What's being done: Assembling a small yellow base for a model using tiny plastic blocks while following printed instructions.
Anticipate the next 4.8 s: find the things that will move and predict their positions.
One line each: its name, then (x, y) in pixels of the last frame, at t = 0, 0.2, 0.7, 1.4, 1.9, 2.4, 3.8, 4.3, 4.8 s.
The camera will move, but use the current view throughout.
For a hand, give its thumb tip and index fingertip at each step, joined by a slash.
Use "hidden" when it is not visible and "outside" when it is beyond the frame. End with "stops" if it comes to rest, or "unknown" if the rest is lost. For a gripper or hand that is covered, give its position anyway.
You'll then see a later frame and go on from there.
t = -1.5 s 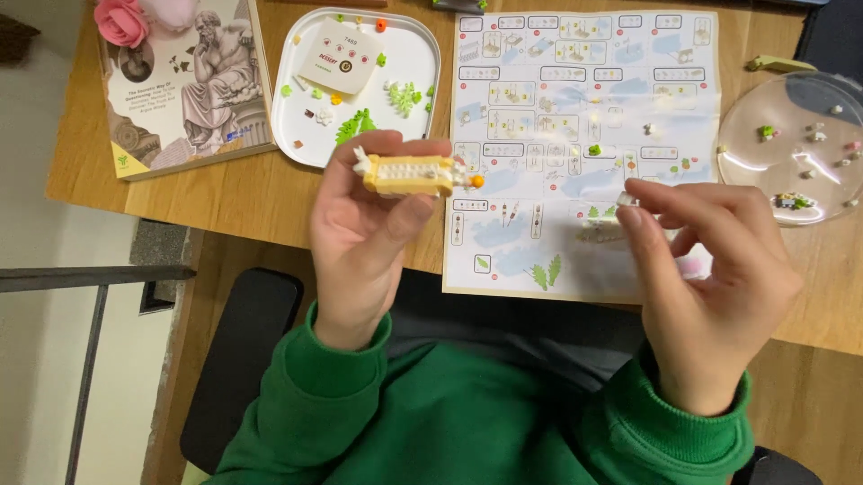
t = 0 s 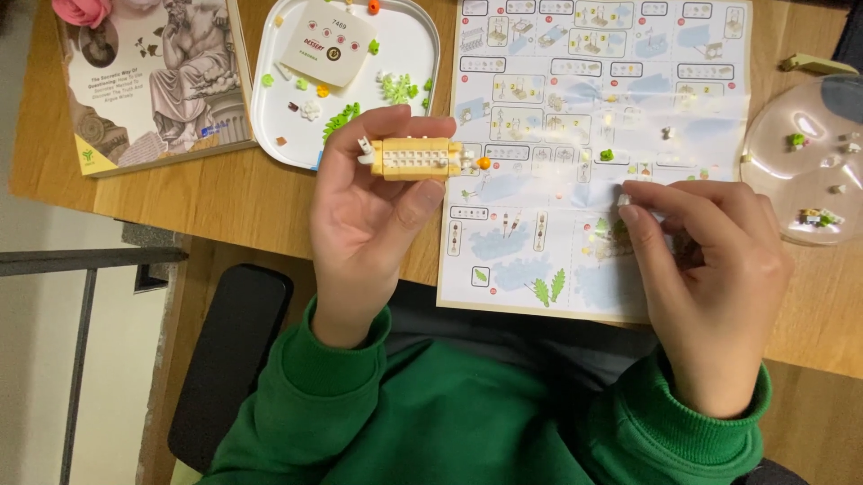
yellow and white block base: (415, 159) (416, 159) (419, 165) (428, 184) (433, 189) (421, 178) (497, 175) (496, 185) (508, 201)
left hand: (436, 187)/(404, 118) (436, 186)/(403, 119) (440, 191)/(411, 124) (446, 212)/(414, 140) (455, 216)/(418, 148) (439, 204)/(405, 136) (514, 190)/(500, 142) (514, 216)/(476, 170) (519, 212)/(508, 188)
right hand: (634, 204)/(634, 187) (635, 205)/(630, 187) (633, 206)/(633, 186) (629, 206)/(633, 184) (629, 206)/(634, 183) (629, 206)/(629, 185) (532, 350)/(522, 337) (493, 307)/(496, 292) (530, 360)/(549, 318)

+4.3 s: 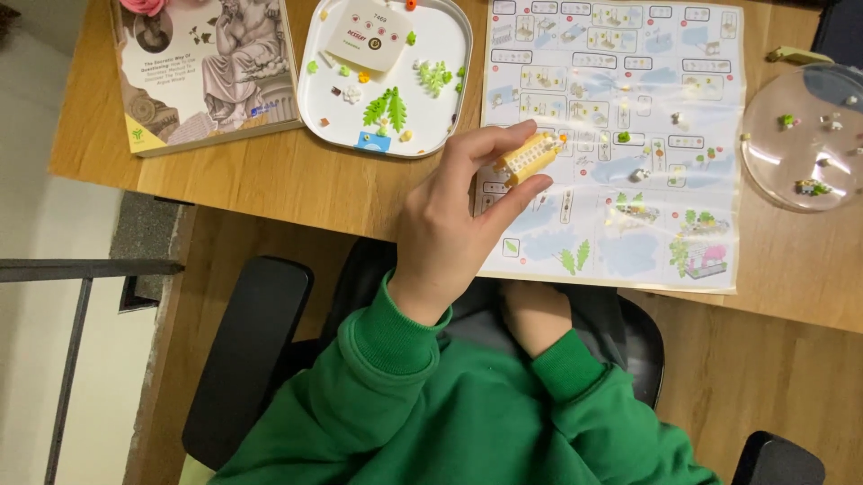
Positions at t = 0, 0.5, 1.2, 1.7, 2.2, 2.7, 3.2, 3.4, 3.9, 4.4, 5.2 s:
yellow and white block base: (531, 155) (541, 169) (550, 182) (543, 186) (552, 191) (552, 189) (542, 190) stops
small yellow and white block end section: hidden (565, 304) (600, 269) (590, 239) (596, 193) (574, 193) (585, 186) (584, 189) (597, 193) (589, 202) (586, 209)
left hand: (546, 185)/(515, 139) (549, 182)/(544, 155) (560, 190)/(563, 139) (557, 203)/(542, 155) (554, 207)/(558, 163) (540, 202)/(562, 157) (545, 203)/(546, 172) (553, 204)/(549, 175) (550, 208)/(541, 163) (551, 214)/(539, 182) (543, 209)/(540, 175)
right hand: (502, 301)/(504, 287) (558, 323)/(573, 285) (593, 274)/(622, 269) (593, 260)/(619, 243) (620, 202)/(606, 176) (577, 210)/(585, 181) (602, 201)/(598, 175) (590, 208)/(596, 180) (587, 209)/(677, 145) (586, 221)/(655, 163) (585, 215)/(629, 184)

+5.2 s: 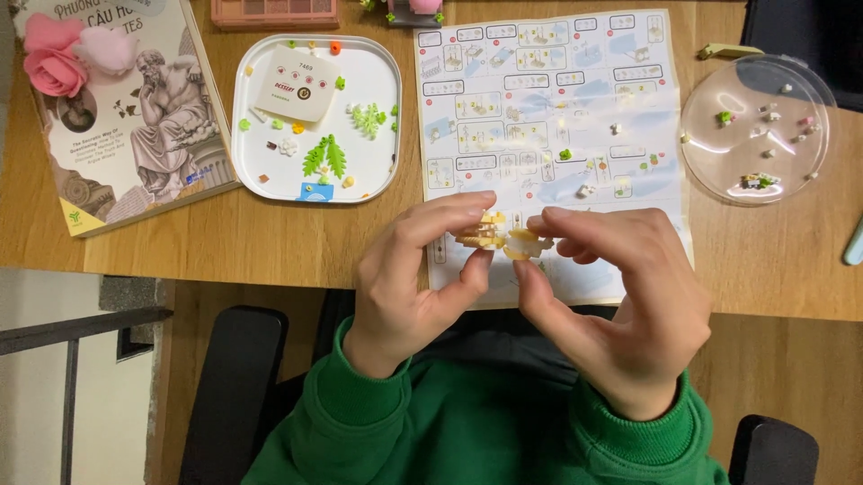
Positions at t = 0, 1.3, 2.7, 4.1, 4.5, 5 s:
yellow and white block base: (483, 232) (474, 236) (477, 255) (450, 188) stops
small yellow and white block end section: (523, 244) (512, 230) (498, 256) (516, 253) (523, 266) (522, 265)
left hand: (485, 244)/(472, 214) (483, 250)/(481, 226) (485, 270)/(493, 231) (498, 260)/(508, 214) (510, 284)/(521, 244) (517, 281)/(525, 245)
right hand: (524, 248)/(559, 217) (521, 244)/(525, 221) (502, 271)/(523, 241) (523, 272)/(537, 249) (548, 277)/(543, 242) (531, 277)/(534, 255)

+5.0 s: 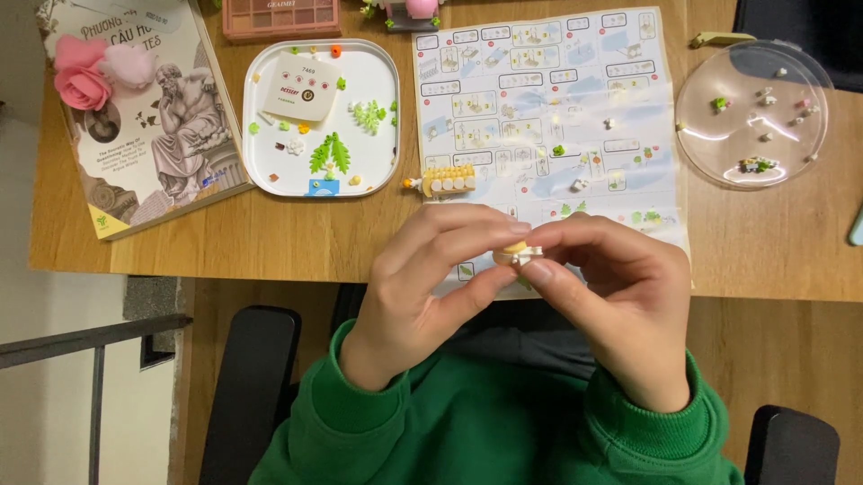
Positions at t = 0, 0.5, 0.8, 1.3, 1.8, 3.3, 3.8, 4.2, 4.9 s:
yellow and white block base: (446, 181) (446, 181) (446, 181) (446, 181) (446, 181) (486, 243) (489, 251) (491, 255) (471, 250)
small yellow and white block end section: (515, 253) (512, 264) (518, 267) (524, 280) (480, 236) (561, 239) (528, 245) (541, 241) (526, 245)
tiny white clip block: (535, 251) (535, 254) (539, 258) (551, 268) (542, 217) (542, 217) hidden hidden hidden
left hand: (510, 268)/(515, 233) (515, 282)/(524, 244) (523, 281)/(523, 246) (523, 299)/(536, 252) (488, 251)/(486, 209) (509, 266)/(502, 217) (513, 270)/(509, 223) (514, 277)/(505, 223) (490, 269)/(474, 206)
right hand: (526, 266)/(529, 245) (530, 264)/(528, 260) (529, 275)/(533, 265) (540, 283)/(542, 277) (546, 226)/(554, 196) (561, 247)/(573, 228) (546, 263)/(539, 236) (565, 255)/(564, 226) (543, 255)/(544, 238)

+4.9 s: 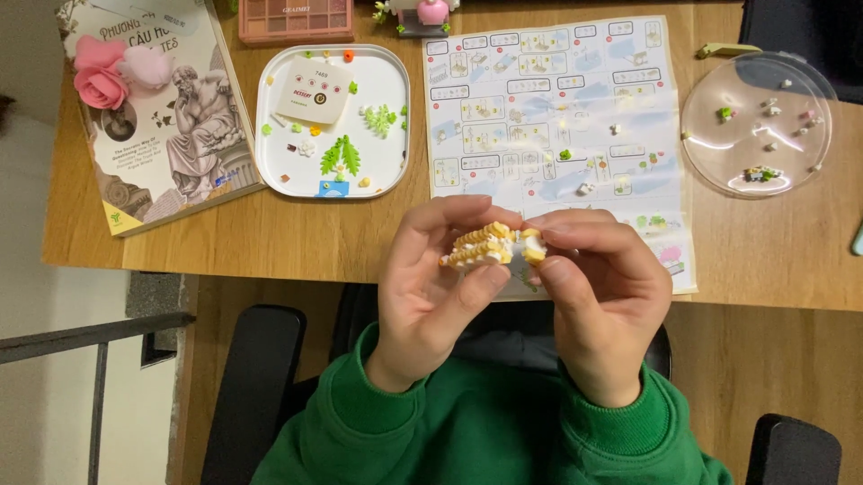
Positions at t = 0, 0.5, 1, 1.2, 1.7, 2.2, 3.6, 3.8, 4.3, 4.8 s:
yellow and white block base: (480, 248) (481, 243) (480, 243) (480, 246) (488, 256) (496, 259) (507, 264) (498, 247) (487, 214) (466, 257)
left hand: (497, 268)/(482, 206) (503, 262)/(490, 196) (501, 260)/(486, 193) (500, 265)/(484, 194) (506, 273)/(495, 204) (517, 279)/(506, 209) (527, 275)/(509, 208) (522, 266)/(491, 186) (483, 236)/(453, 165) (456, 271)/(437, 207)
right hand: (549, 255)/(550, 239) (545, 238)/(543, 226) (537, 248)/(539, 229) (534, 251)/(538, 235) (537, 258)/(544, 243) (545, 263)/(552, 251) (555, 265)/(556, 243) (576, 245)/(552, 227) (497, 272)/(527, 213) (490, 284)/(520, 241)

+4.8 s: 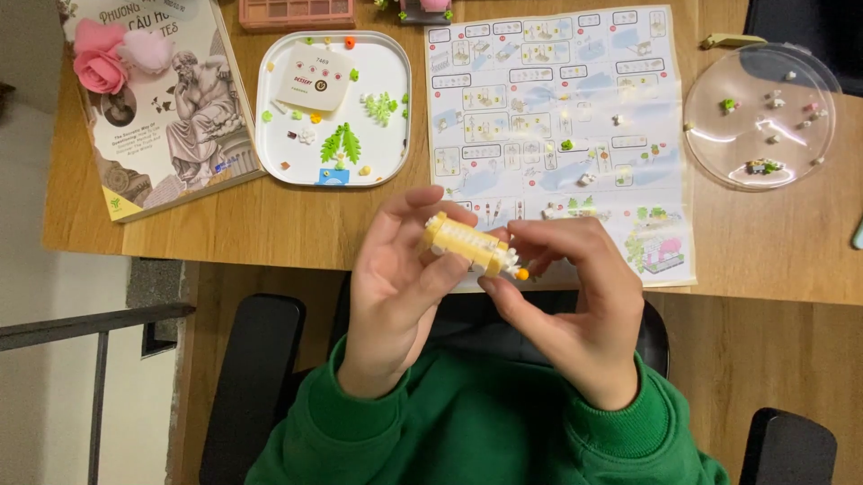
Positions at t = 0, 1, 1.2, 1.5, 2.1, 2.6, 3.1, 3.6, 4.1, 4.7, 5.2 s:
yellow and white block base: (467, 244) (427, 254) (428, 254) (433, 254) (440, 268) (463, 271) (468, 273) (418, 259) (386, 196) (386, 189) (383, 187)
left hand: (457, 258)/(439, 194) (437, 273)/(397, 217) (437, 272)/(399, 218) (440, 274)/(403, 223) (442, 275)/(421, 233) (468, 299)/(457, 249) (477, 286)/(464, 250) (440, 269)/(426, 233) (400, 212)/(384, 168) (396, 207)/(375, 173) (396, 206)/(373, 171)
right hand: (491, 272)/(521, 229) (460, 317)/(463, 258) (462, 316)/(467, 255) (466, 313)/(467, 257) (462, 295)/(472, 249) (481, 291)/(482, 243) (509, 277)/(511, 217) (544, 265)/(554, 208) (598, 195)/(598, 169) (572, 209)/(566, 194) (545, 212)/(558, 200)

